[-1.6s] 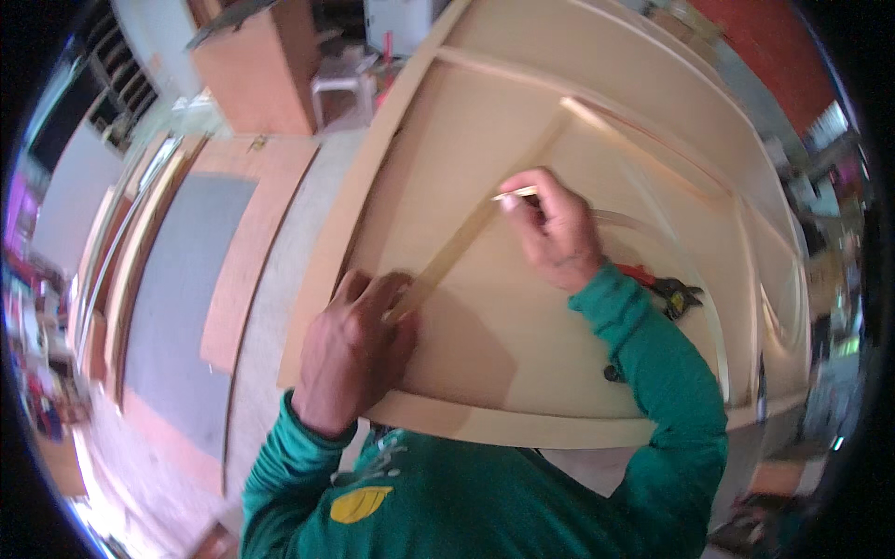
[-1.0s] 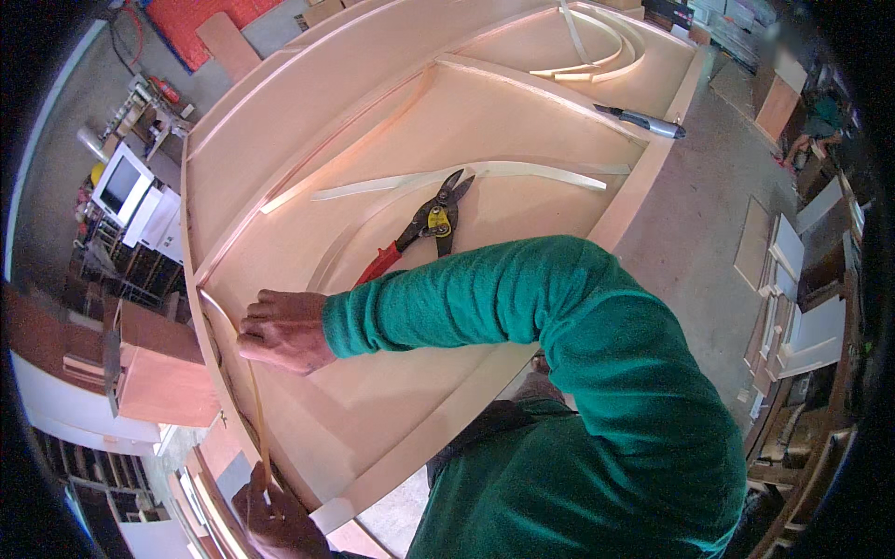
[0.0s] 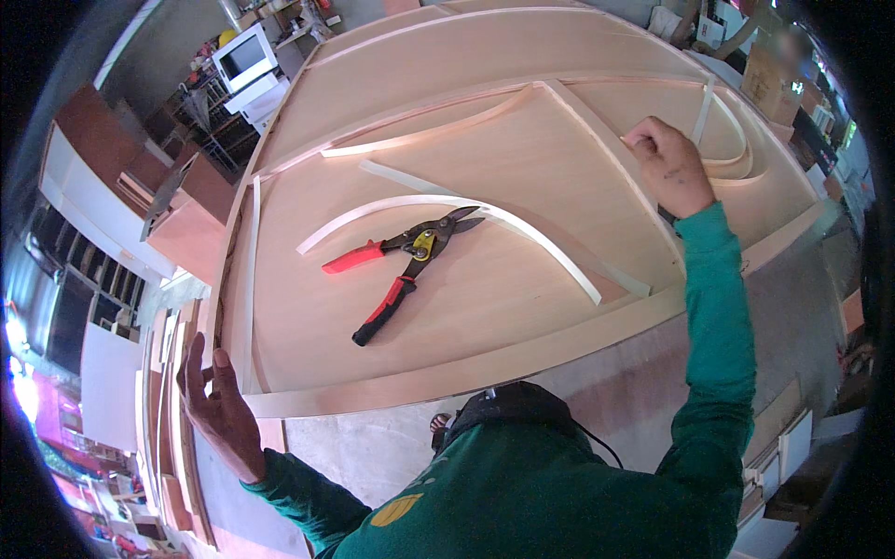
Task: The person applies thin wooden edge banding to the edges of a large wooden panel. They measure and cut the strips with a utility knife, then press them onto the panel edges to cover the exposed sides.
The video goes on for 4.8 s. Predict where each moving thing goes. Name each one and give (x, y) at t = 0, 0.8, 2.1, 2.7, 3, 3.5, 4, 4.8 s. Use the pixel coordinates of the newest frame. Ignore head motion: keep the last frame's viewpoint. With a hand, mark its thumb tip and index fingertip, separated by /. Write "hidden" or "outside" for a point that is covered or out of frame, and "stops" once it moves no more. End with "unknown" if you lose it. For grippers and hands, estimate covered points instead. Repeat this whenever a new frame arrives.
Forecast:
tan wood-grain edge banding strip: (431, 133) (438, 126) (163, 252) (167, 437) (187, 463) (250, 487) (281, 480) (296, 485)
left hand: (215, 351)/(196, 337) (412, 158)/(412, 130) (181, 379)/(176, 356) (216, 467)/(201, 446) (203, 470)/(192, 454) (218, 490)/(219, 477) (255, 478)/(253, 465) (276, 493)/(282, 490)
right hand: (636, 140)/(638, 139) (593, 206)/(599, 202) (592, 201)/(603, 196) (542, 270)/(544, 258) (367, 400)/(339, 385) (319, 352)/(307, 337) (324, 494)/(316, 473) (350, 463)/(351, 448)

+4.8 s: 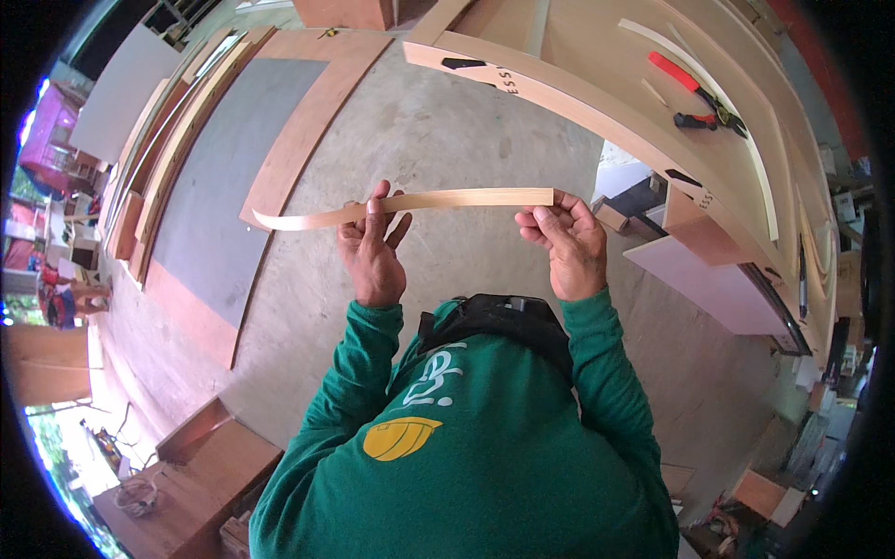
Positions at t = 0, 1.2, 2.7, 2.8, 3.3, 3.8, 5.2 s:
tan wood-grain edge banding strip: (406, 203) (382, 187) (584, 248) (590, 254) (600, 277) (691, 283) (613, 211)
left hand: (370, 201)/(373, 202) (322, 176)/(327, 167) (495, 216)/(502, 219) (504, 218)/(511, 222) (513, 233)/(518, 234) (604, 260)/(601, 240) (631, 222)/(624, 205)
right hand: (541, 207)/(539, 194) (567, 210)/(568, 206) (715, 296)/(718, 294) (718, 309)/(721, 306) (702, 338)/(705, 333) (710, 284)/(716, 274) (598, 235)/(610, 227)

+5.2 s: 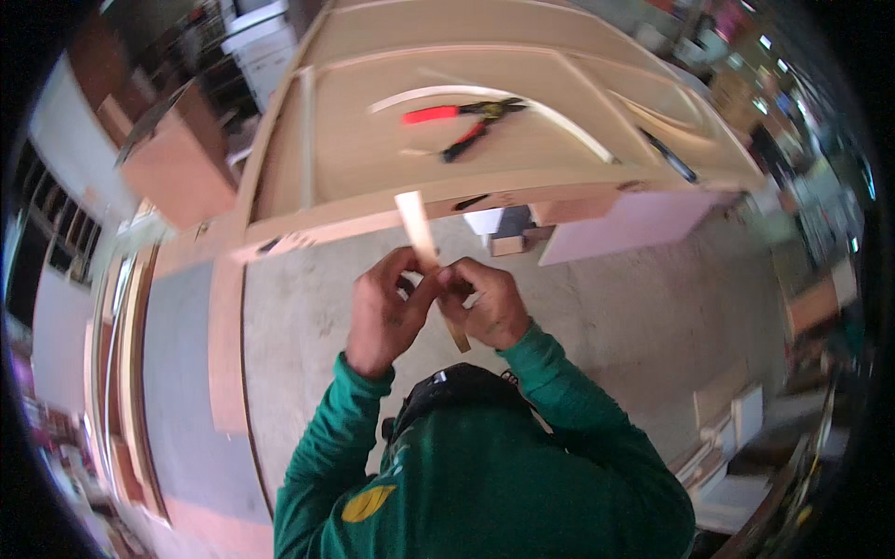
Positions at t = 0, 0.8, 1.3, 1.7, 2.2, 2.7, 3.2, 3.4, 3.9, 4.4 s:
tan wood-grain edge banding strip: (434, 273) (620, 161) (619, 150) (605, 134) (598, 134) (600, 121) (558, 152) (561, 159) (579, 159) (607, 139)
gray and black utility knife: (671, 157) (671, 157) (671, 157) (671, 157) (671, 157) (671, 157) (659, 157) (664, 155) (690, 161) (696, 159)
left hand: (445, 273)/(435, 264) (584, 36)/(580, 46) (588, 56)/(583, 65) (564, 76)/(556, 77) (561, 86)/(561, 83) (547, 76)/(542, 73) (550, 73)/(546, 73) (545, 76)/(540, 72) stops
right hand: (440, 296)/(447, 282) (635, 315)/(626, 293) (679, 250)/(681, 239) (666, 188)/(669, 175) (658, 173)/(663, 166) (648, 163)/(655, 166) (669, 172)/(674, 159) (676, 169)/(680, 158) (695, 172)/(702, 164) (656, 167)/(666, 164)

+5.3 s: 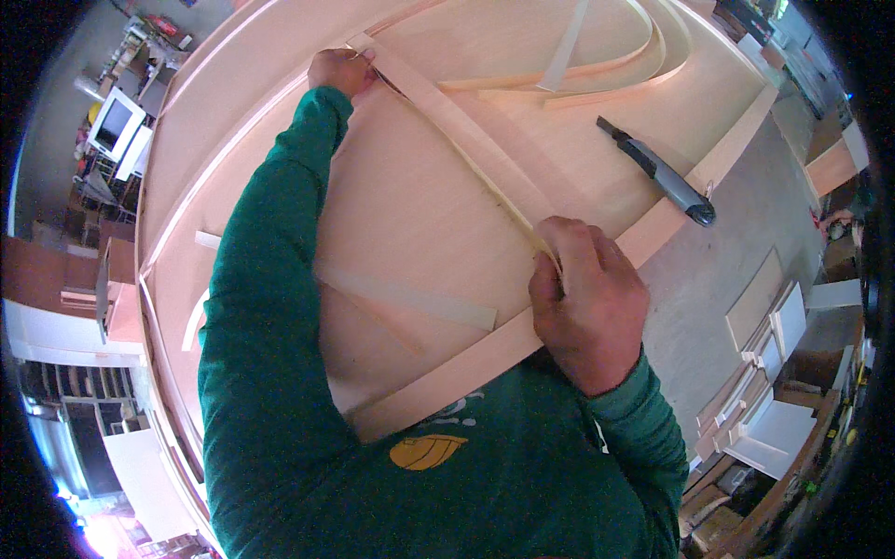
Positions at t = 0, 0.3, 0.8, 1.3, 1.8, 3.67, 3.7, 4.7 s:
tan wood-grain edge banding strip: (468, 164) (466, 170) (460, 157) (460, 168) (463, 193) (465, 188) (470, 193) (500, 186)
left hand: (368, 51)/(367, 69) (370, 59)/(359, 64) (390, 106)/(363, 45) (407, 113)/(382, 54) (415, 104)/(390, 59) (396, 113)/(376, 61) (400, 111)/(378, 60) (417, 99)/(395, 60)
right hand: (543, 263)/(554, 229) (548, 275)/(551, 251) (547, 267)/(551, 237) (553, 264)/(549, 242) (550, 297)/(554, 263) (532, 311)/(558, 303) (534, 317)/(559, 308) (595, 279)/(610, 295)

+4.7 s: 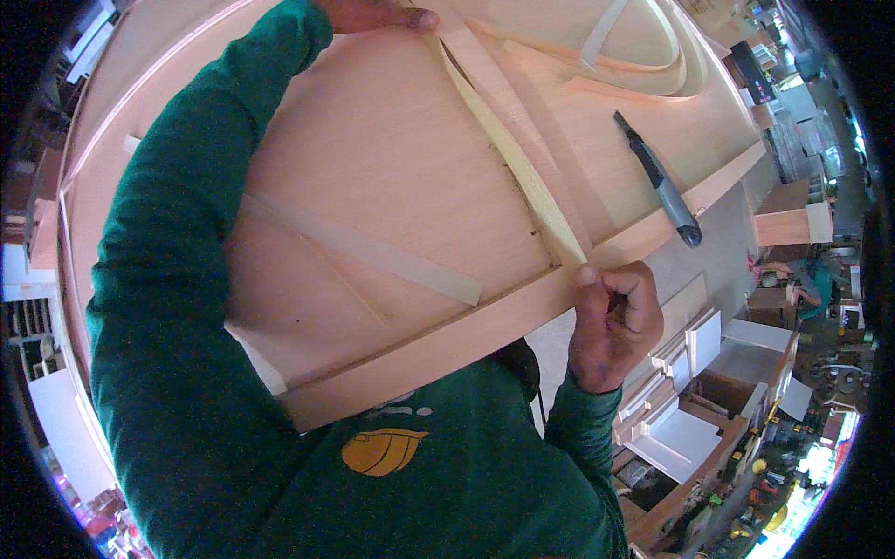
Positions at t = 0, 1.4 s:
right hand: (583, 268)/(595, 288) (567, 279)/(585, 275)

